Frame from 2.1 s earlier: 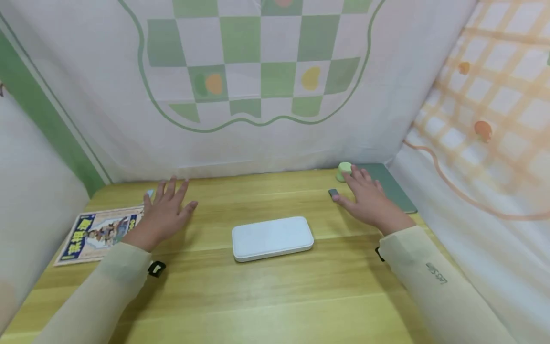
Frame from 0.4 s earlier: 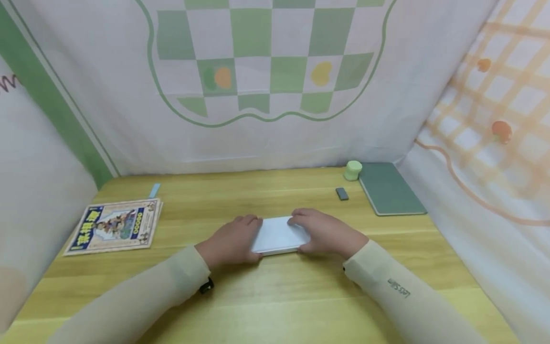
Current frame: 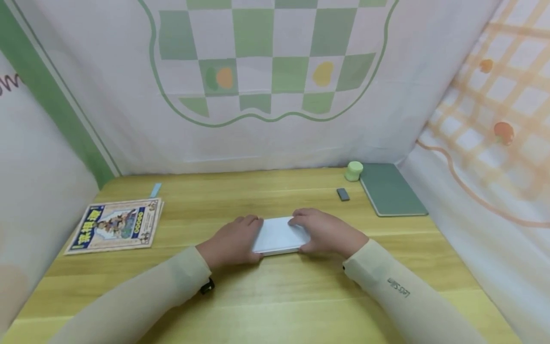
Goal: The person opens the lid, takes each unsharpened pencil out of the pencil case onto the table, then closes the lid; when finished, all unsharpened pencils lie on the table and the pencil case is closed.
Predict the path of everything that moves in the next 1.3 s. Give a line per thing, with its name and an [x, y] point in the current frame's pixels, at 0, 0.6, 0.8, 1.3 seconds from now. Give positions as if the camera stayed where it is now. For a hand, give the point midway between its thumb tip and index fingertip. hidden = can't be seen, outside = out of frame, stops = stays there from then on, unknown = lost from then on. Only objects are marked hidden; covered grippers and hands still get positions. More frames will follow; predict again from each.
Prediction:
right hand: [306, 237] [307, 234] [308, 229] [305, 214]

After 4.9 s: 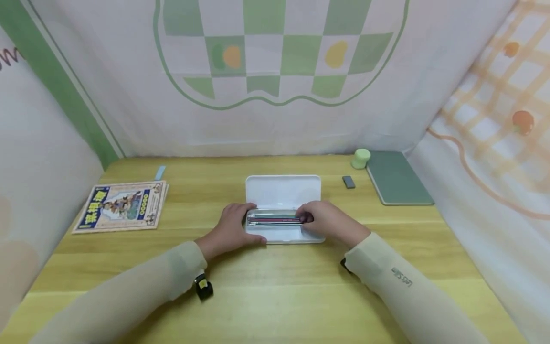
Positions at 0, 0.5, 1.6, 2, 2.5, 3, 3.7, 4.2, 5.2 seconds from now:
black pencil: [279, 223] [280, 222] [348, 203] [357, 209] [357, 232] stops
pinkish-red patterned pencil: hidden hidden [285, 223] [285, 223] [285, 223] [285, 223] [280, 222] [280, 223] [355, 201]
right hand: [311, 223] [311, 224] [376, 213] [386, 219] [384, 221] [326, 217] [307, 223] [304, 224] [376, 215]

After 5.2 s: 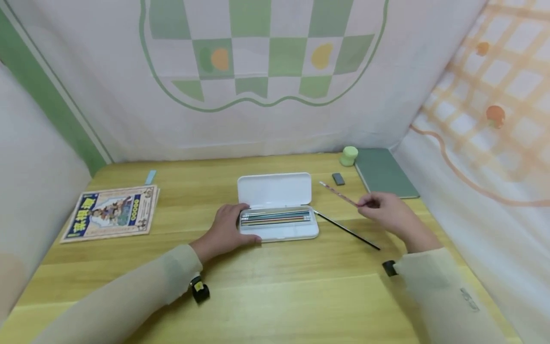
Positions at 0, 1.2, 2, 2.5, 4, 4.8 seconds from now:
pinkish-red patterned pencil: [345, 197] [347, 227] stops
teal pencil: [276, 216] [276, 216] [276, 216] [272, 215] [273, 220] [330, 204]
right hand: [366, 209] [357, 221] [299, 217] [298, 217] [299, 222] [358, 213]

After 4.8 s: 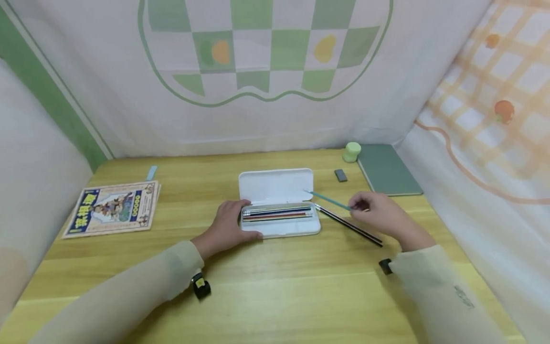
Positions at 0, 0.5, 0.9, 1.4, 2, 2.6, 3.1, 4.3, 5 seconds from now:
teal pencil: [333, 202] [348, 210] [350, 221] stops
red striped pencil: [278, 216] [278, 216] [278, 216] [278, 216] [278, 216] [273, 214] [273, 215] [283, 206] [348, 205]
right hand: [361, 211] [376, 221] [369, 221] [326, 210] [301, 214] [299, 212] [297, 216] [314, 212] [376, 215]

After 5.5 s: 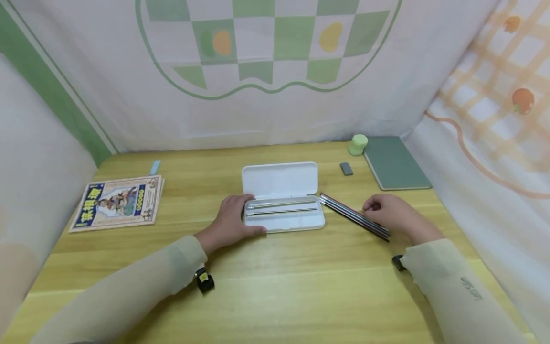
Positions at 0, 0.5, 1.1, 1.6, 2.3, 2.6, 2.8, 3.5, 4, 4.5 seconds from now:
pale yellow pencil: [283, 204] [283, 204] [278, 205] [279, 205] [279, 207] [287, 203] [315, 200] [356, 205] [357, 213] [357, 213]
right hand: [372, 212] [327, 207] [310, 208] [308, 209] [309, 209] [327, 208] [350, 206] [384, 214] [369, 209] [314, 211]

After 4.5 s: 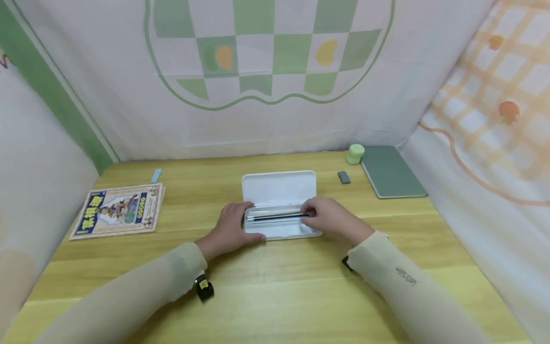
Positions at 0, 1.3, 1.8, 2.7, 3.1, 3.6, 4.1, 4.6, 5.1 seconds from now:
dark striped pencil: [280, 216] [277, 216] [278, 216] [365, 205] [355, 211] stops
right hand: [313, 218] [306, 221] [308, 219] [396, 215] [383, 220] [356, 210] [309, 214] [306, 218] [304, 219]

